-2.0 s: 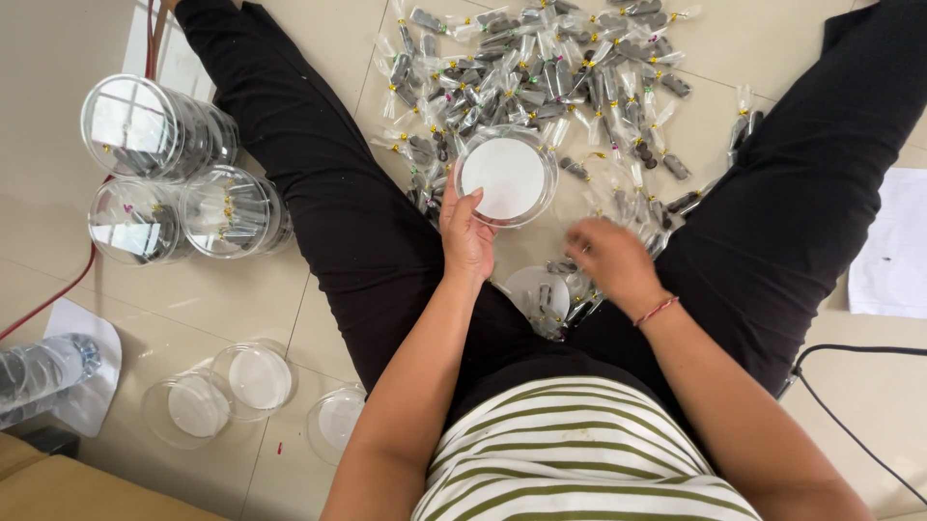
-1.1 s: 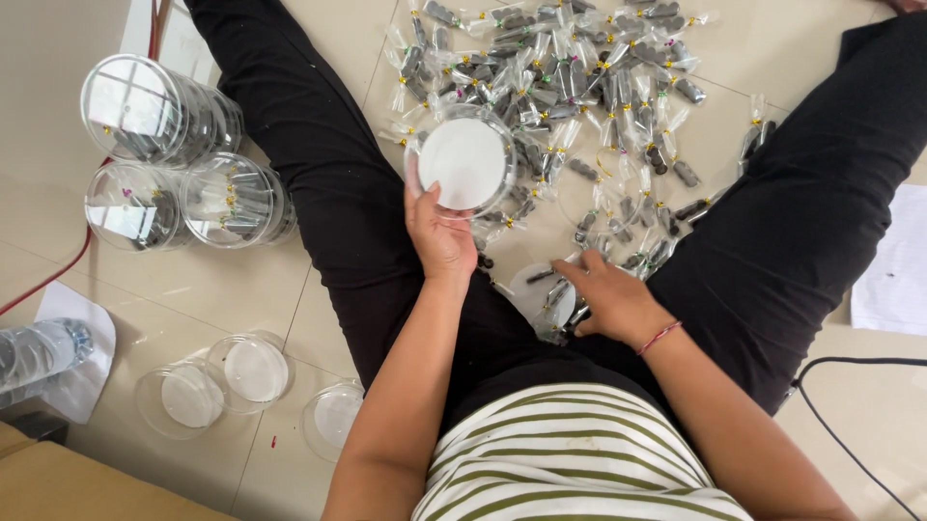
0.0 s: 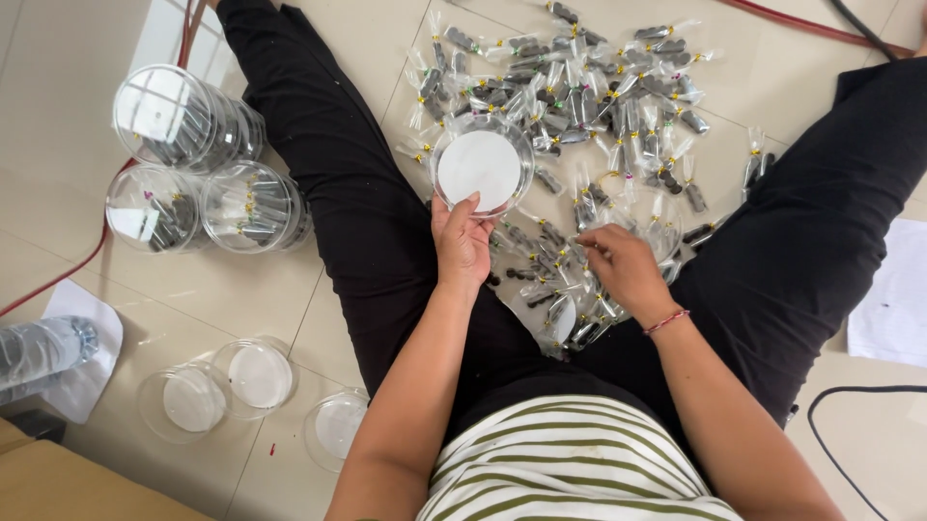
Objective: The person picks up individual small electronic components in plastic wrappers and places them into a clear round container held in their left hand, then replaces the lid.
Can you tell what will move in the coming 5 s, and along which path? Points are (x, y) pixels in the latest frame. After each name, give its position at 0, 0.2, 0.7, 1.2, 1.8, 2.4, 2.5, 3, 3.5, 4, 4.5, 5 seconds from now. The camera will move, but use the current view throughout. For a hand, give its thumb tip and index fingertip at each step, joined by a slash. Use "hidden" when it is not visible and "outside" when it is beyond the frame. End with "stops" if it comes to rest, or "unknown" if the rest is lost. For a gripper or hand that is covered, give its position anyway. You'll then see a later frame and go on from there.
clear round container with white base: (481, 166) (485, 169) (523, 189) (565, 222) (562, 223) (470, 173) (471, 171) (471, 172) (467, 170) (476, 173) (522, 197) (519, 195)
wrapped dark piece with yellow tie: hidden (555, 244) (604, 229) (576, 233) (549, 235) (473, 196) (474, 196) (474, 196) (471, 196) (482, 197) (517, 218) (514, 217)
wrapped dark piece with green tie: hidden hidden hidden hidden hidden hidden hidden hidden hidden (539, 243) (533, 209) (532, 209)
left hand: (476, 193)/(453, 173) (482, 194)/(463, 178) (507, 215)/(497, 202) (556, 249)/(543, 212) (554, 252)/(545, 215) (460, 190)/(442, 179) (455, 185)/(445, 181) (448, 183)/(442, 182) (445, 186)/(440, 182) (480, 186)/(454, 182) (520, 210)/(496, 199) (520, 205)/(498, 199)
right hand: (587, 253)/(577, 240) (546, 262)/(554, 241) (605, 229)/(619, 221) (571, 239)/(579, 222) (554, 237)/(555, 223) (539, 235)/(550, 220) (539, 239)/(552, 228) (565, 235)/(569, 221) (566, 243)/(579, 220) (534, 253)/(541, 245) (537, 219)/(538, 205) (543, 200)/(545, 186)

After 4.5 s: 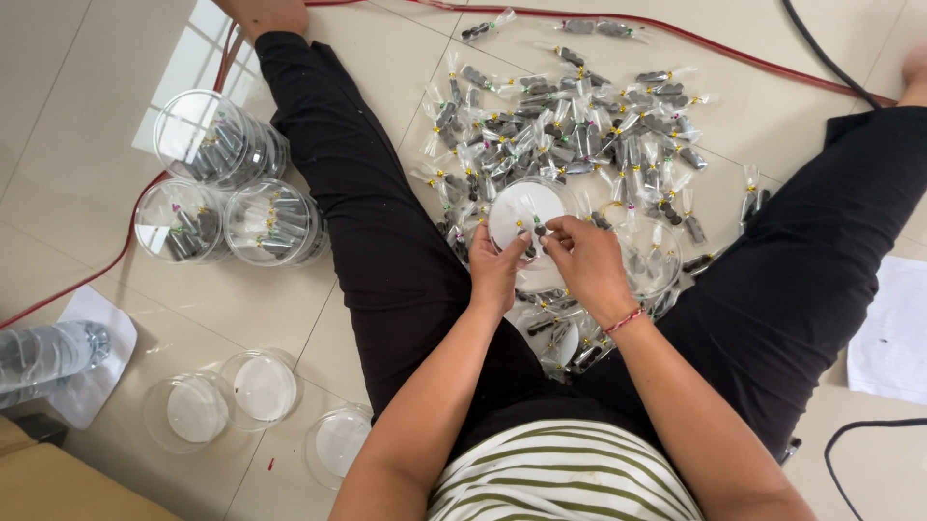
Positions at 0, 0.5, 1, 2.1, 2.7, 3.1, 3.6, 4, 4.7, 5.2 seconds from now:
clear round container with white base: (532, 220) (528, 218) (499, 202) (530, 205) (523, 209) (498, 199) (495, 200) (496, 198) (530, 220) (538, 219)
wrapped dark piece with yellow tie: (526, 240) (523, 239) (497, 223) (510, 225) (506, 229) (484, 221) (481, 223) (482, 221) (513, 232) (517, 235)
wrapped dark piece with green tie: (542, 232) (541, 232) (518, 215) (544, 217) (542, 223) (518, 210) (516, 210) (516, 211) (548, 233) (550, 238)
wrapped dark piece with twist tie: hidden hidden (523, 292) (523, 229) (525, 232) (503, 220) (501, 221) (501, 222) (531, 240) (535, 242)
wrapped dark piece with gold tie: hidden hidden hidden hidden hidden (567, 255) (561, 263) (592, 257) (571, 227) (561, 228)
left hand: (529, 233)/(506, 221) (529, 227)/(508, 221) (493, 206)/(479, 207) (514, 221)/(507, 217) (509, 225)/(499, 214) (485, 207)/(474, 203) (483, 206)/(471, 206) (485, 206)/(473, 207) (527, 225)/(510, 217) (531, 229)/(514, 219)
right hand: (545, 242)/(546, 228) (552, 224)/(553, 210) (528, 302)/(525, 282) (524, 231)/(522, 225) (566, 214)/(568, 209) (577, 275)/(566, 267) (560, 280)/(560, 264) (595, 262)/(596, 249) (564, 228)/(571, 216) (568, 231)/(567, 228)

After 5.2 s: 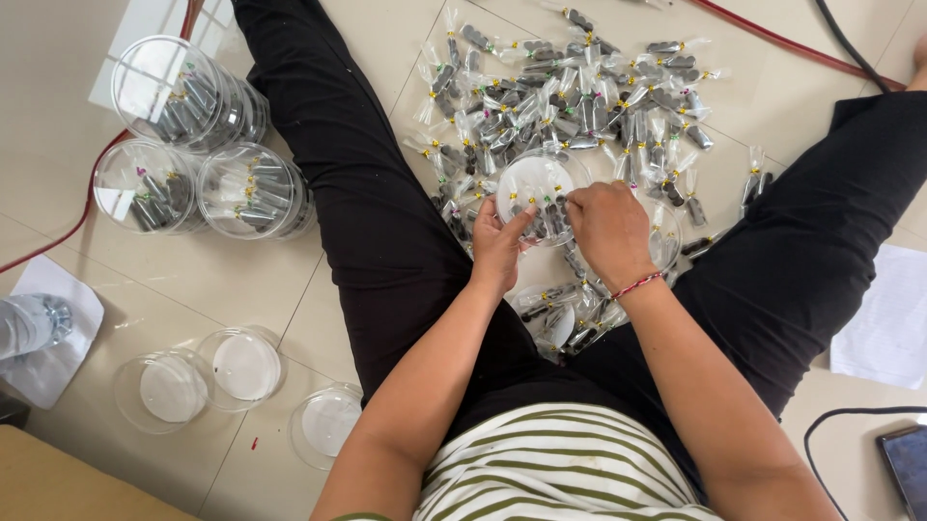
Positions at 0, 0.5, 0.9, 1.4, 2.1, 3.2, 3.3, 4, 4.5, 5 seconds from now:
clear round container with white base: (542, 197) (518, 177) (481, 165) (469, 157) (472, 157) (497, 168) (502, 168) (515, 176) (517, 178) (527, 183)
wrapped dark piece with yellow tie: (519, 213) (499, 198) (466, 192) (454, 184) (457, 184) (481, 191) (484, 192) (495, 198) (498, 199) (503, 201)
wrapped dark piece with green tie: (553, 217) (532, 192) (501, 179) (490, 169) (493, 168) hidden hidden hidden hidden hidden
wrapped dark piece with twist tie: (537, 221) (519, 201) (489, 190) (478, 181) (481, 179) hidden hidden hidden hidden hidden
wrapped dark piece with gold tie: (563, 207) (542, 181) (507, 165) (495, 155) (500, 154) hidden hidden hidden hidden hidden
wrapped dark piece with green tie: hidden hidden hidden hidden hidden (574, 171) (571, 172) (561, 161) (549, 175) (534, 203)
left hand: (534, 207)/(516, 196) (509, 191)/(491, 184) (479, 180)/(457, 172) (467, 172)/(441, 162) (470, 166)/(447, 164) (493, 180)/(471, 176) (497, 182)/(476, 178) (508, 188)/(489, 183) (512, 191)/(493, 186) (523, 197)/(502, 188)
right hand: (572, 210)/(570, 207) (591, 215)/(583, 201) (557, 308)/(560, 288) (527, 253)/(533, 248) (623, 238)/(603, 236) (576, 176)/(578, 164) (585, 181)/(584, 171) (563, 165)/(564, 162) (555, 173)/(560, 173) (535, 199)/(537, 195)

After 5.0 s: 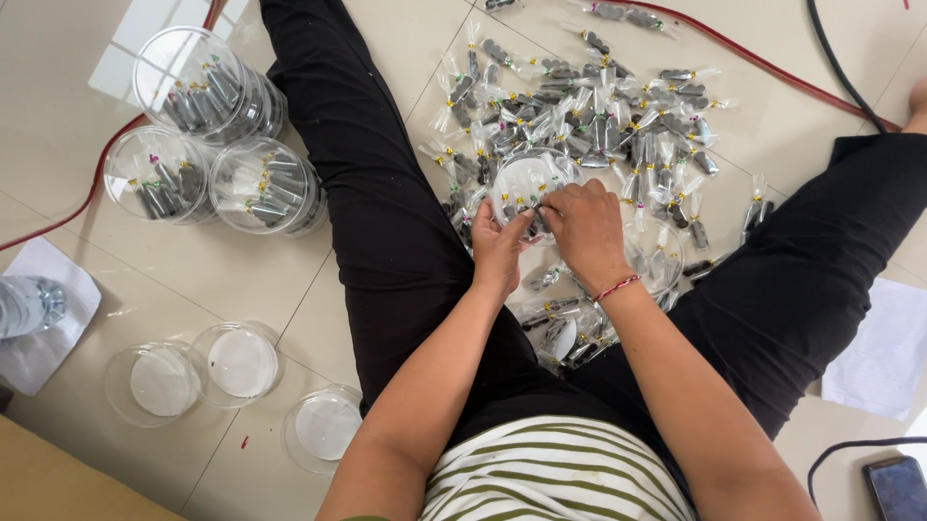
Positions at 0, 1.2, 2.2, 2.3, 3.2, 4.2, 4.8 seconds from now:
wrapped dark piece with twist tie: hidden (546, 276) (559, 272) (567, 272) (534, 216) (515, 211) hidden
wrapped dark piece with yellow tie: hidden hidden hidden hidden hidden (564, 253) (601, 208)
left hand: (532, 208)/(511, 198) (519, 201)/(501, 193) (486, 194)/(488, 198) (487, 194)/(490, 200) (536, 208)/(526, 198) (511, 199)/(495, 192) (523, 204)/(508, 196)
right hand: (542, 211)/(545, 208) (600, 233)/(598, 221) (555, 280)/(552, 273) (556, 285)/(559, 263) (540, 216)/(539, 212) (567, 270)/(572, 257) (593, 218)/(595, 209)

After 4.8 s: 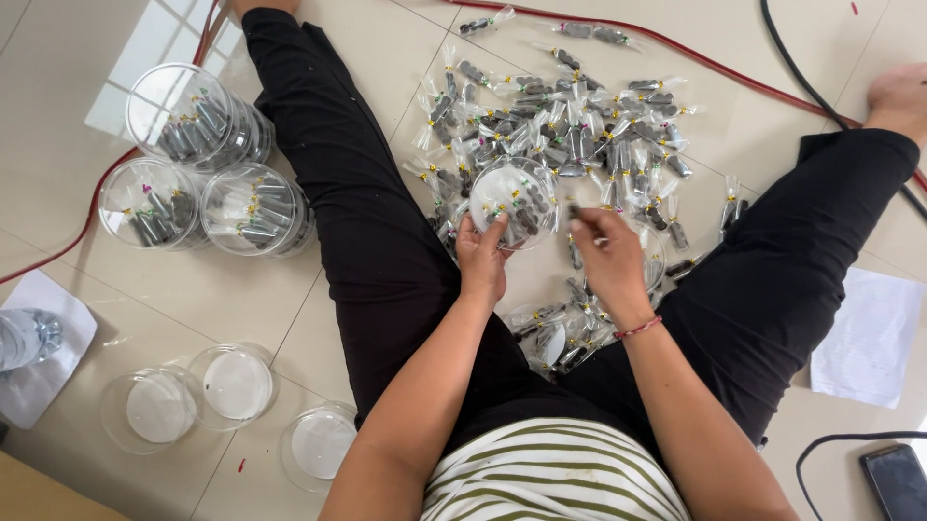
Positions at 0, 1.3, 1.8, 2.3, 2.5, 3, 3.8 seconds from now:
clear round container with white base: (513, 203) (494, 199) (504, 198) (522, 213) (525, 214) (514, 204) (504, 205)
wrapped dark piece with gold tie: hidden (555, 211) (564, 230) (557, 227) (546, 223) hidden hidden
right hand: (570, 224)/(572, 215) (555, 253)/(553, 227) (562, 239)/(567, 218) (554, 226)/(551, 218) (547, 220)/(547, 215) (589, 212)/(585, 192) (554, 327)/(544, 312)

